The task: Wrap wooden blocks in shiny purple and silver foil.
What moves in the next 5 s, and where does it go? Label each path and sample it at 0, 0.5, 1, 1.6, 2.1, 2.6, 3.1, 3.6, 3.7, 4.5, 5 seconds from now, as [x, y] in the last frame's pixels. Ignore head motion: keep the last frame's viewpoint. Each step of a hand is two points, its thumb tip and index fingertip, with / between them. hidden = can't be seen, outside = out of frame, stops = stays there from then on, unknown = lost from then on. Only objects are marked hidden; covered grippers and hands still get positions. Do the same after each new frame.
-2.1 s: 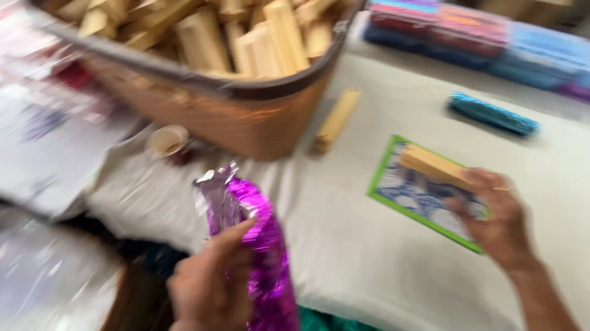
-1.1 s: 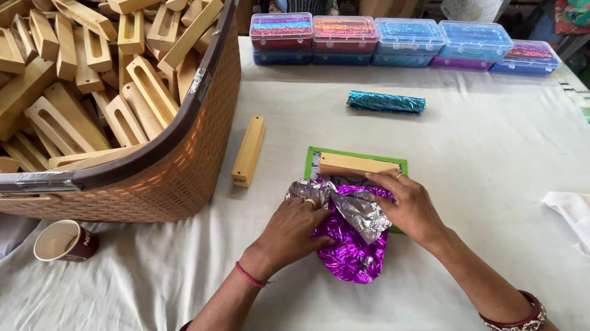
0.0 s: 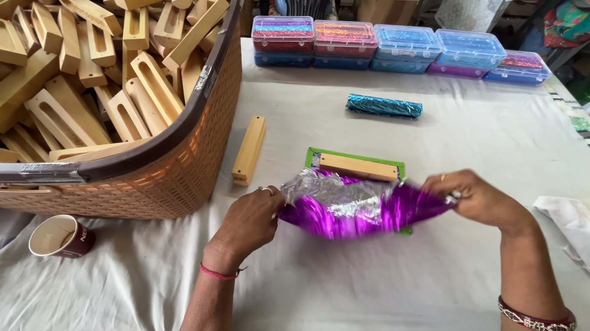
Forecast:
purple and silver foil sheet: [360, 207] [364, 234] [328, 228] [347, 232] [349, 247] [352, 238] [341, 234] [336, 236] [340, 231] [329, 192] [349, 203]
left hand: [271, 216]/[278, 212] [282, 217]/[288, 212] [246, 172]/[251, 160] [298, 205]/[295, 160] [285, 185]/[280, 147] [305, 224]/[295, 216] [297, 195]/[282, 170] [296, 191]/[298, 182] [301, 190]/[300, 184] [288, 167]/[292, 164] [291, 176]/[295, 166]
right hand: [435, 203]/[428, 202] [433, 247]/[395, 220] [339, 235]/[334, 200] [364, 206]/[365, 194] [331, 256]/[321, 223] [343, 227]/[346, 199] [345, 221]/[350, 190] [352, 214]/[358, 207] [355, 206]/[368, 191] [363, 192]/[378, 160] [381, 182]/[384, 165]

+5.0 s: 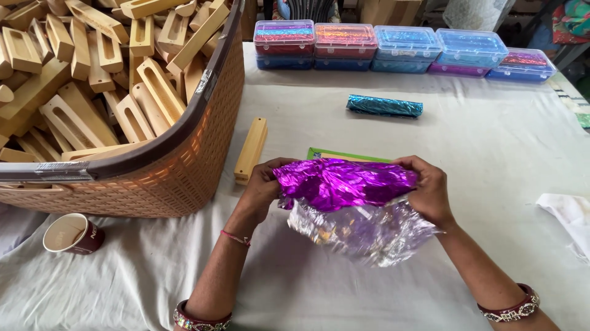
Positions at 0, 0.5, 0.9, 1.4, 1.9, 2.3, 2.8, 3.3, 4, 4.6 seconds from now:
purple and silver foil sheet: [355, 202] [353, 214] [352, 225] [354, 214] [355, 215] [358, 213] [361, 226] [362, 249] [366, 230] [366, 223]
slotted wooden block: [358, 159] [358, 159] [358, 159] [358, 159] [358, 159] [358, 159] [363, 166] [409, 155] [465, 163] [465, 163]
left hand: [298, 175]/[302, 166] [293, 188]/[302, 184] [305, 195]/[315, 187] [299, 174]/[297, 171] [276, 224]/[272, 200] [319, 204]/[296, 168] [309, 203]/[304, 204] [303, 203]/[302, 201] [323, 191]/[318, 181] [315, 170]/[316, 164]
right hand: [388, 182]/[390, 165] [408, 183]/[394, 180] [363, 209]/[350, 193] [341, 229]/[330, 197] [341, 224]/[336, 191] [339, 228]/[335, 193] [372, 184]/[372, 168] [419, 173]/[422, 149] [342, 225]/[332, 197] [343, 233]/[341, 184]

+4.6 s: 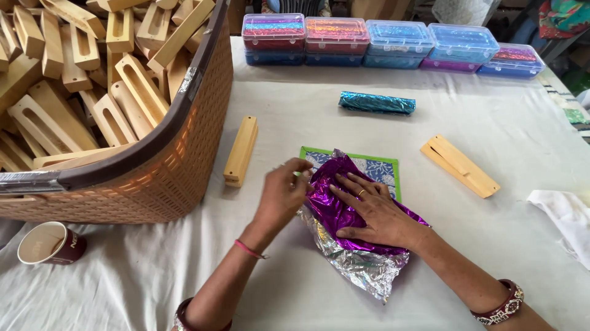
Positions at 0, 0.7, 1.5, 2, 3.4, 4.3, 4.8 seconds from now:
purple and silver foil sheet: [360, 225] [353, 226] [357, 225] [357, 216] [361, 216] [355, 224] [350, 218]
left hand: [306, 172]/[307, 165] [308, 178]/[304, 184] [336, 188]/[340, 165] [339, 192]/[333, 160] [333, 183]/[333, 158] [338, 187]/[353, 155] [358, 192]/[356, 167]
right hand: [337, 236]/[333, 186] [340, 234]/[336, 185] [358, 248]/[339, 209] [399, 226]/[389, 216] [385, 271]/[390, 265] [369, 245]/[363, 196] [368, 247]/[361, 196]

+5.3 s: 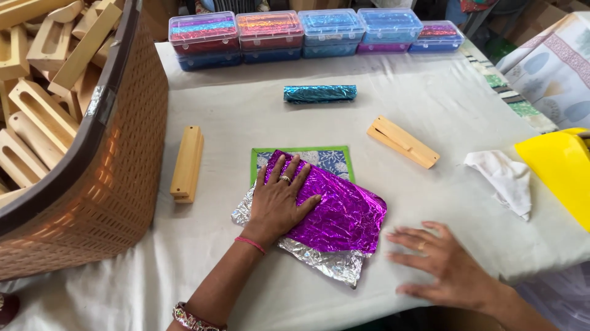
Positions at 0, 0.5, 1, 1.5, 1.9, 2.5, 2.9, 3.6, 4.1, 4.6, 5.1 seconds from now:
purple and silver foil sheet: [315, 216] [309, 220] [313, 220] [315, 220] [320, 222] [322, 210] [320, 209] [312, 209] [311, 205] [304, 207] [310, 206]
left hand: [320, 197]/[307, 163] [318, 200]/[306, 165] [320, 200]/[299, 162] [314, 193]/[302, 162] [313, 194]/[301, 161] [285, 168]/[273, 142] [331, 212]/[323, 180] [316, 219]/[286, 167] [314, 215]/[291, 165] stops
right hand: [399, 287]/[390, 250] [331, 235]/[328, 190] [355, 224]/[356, 194] [326, 297]/[308, 255] [322, 182]/[322, 164] [325, 172]/[329, 168] [332, 174]/[343, 160] [300, 205]/[295, 171] [318, 186]/[325, 152] [312, 259]/[303, 215] [328, 307]/[310, 284]

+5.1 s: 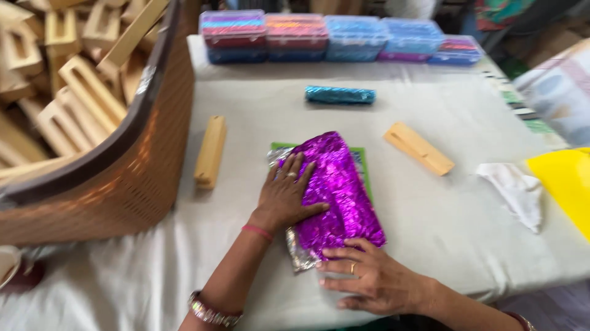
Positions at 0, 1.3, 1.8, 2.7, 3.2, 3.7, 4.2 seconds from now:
slotted wooden block: [419, 149] [420, 148] [356, 155] [319, 160] stops
left hand: [331, 208]/[312, 159] [331, 208]/[319, 163] [331, 209]/[319, 165] [288, 192]/[265, 151] [268, 165]/[268, 144] [273, 159]/[270, 157] [274, 160]/[271, 158]
right hand: [342, 296]/[326, 273] [418, 159]/[421, 138] [366, 172]/[361, 138] [326, 171]/[313, 147] [325, 171]/[313, 149] [320, 171]/[311, 149] [352, 147]/[347, 133]

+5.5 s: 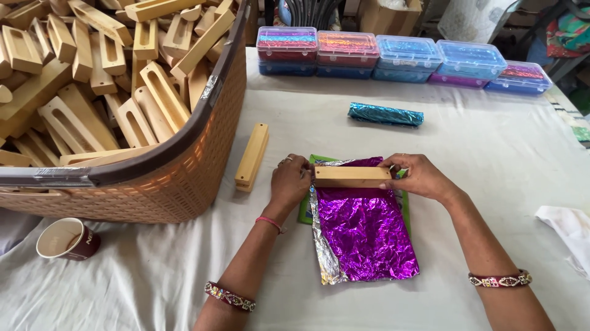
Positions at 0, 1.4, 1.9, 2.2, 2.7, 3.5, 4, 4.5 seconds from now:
slotted wooden block: [352, 177] [354, 179] [354, 180] [355, 181] [352, 180] [352, 179] [352, 187] [351, 190]
left hand: [307, 171]/[307, 168] [307, 170]/[307, 169] [307, 170]/[306, 168] [310, 170]/[308, 168] [323, 167]/[311, 166] [329, 181]/[321, 173] [328, 188]/[326, 178] [322, 189]/[323, 184]
right hand: [381, 188]/[380, 170] [380, 194]/[375, 169] [379, 194]/[375, 170] [381, 195]/[377, 171] [381, 180]/[379, 164] [384, 179]/[379, 166] [384, 187]/[381, 177] [381, 190]/[383, 187]

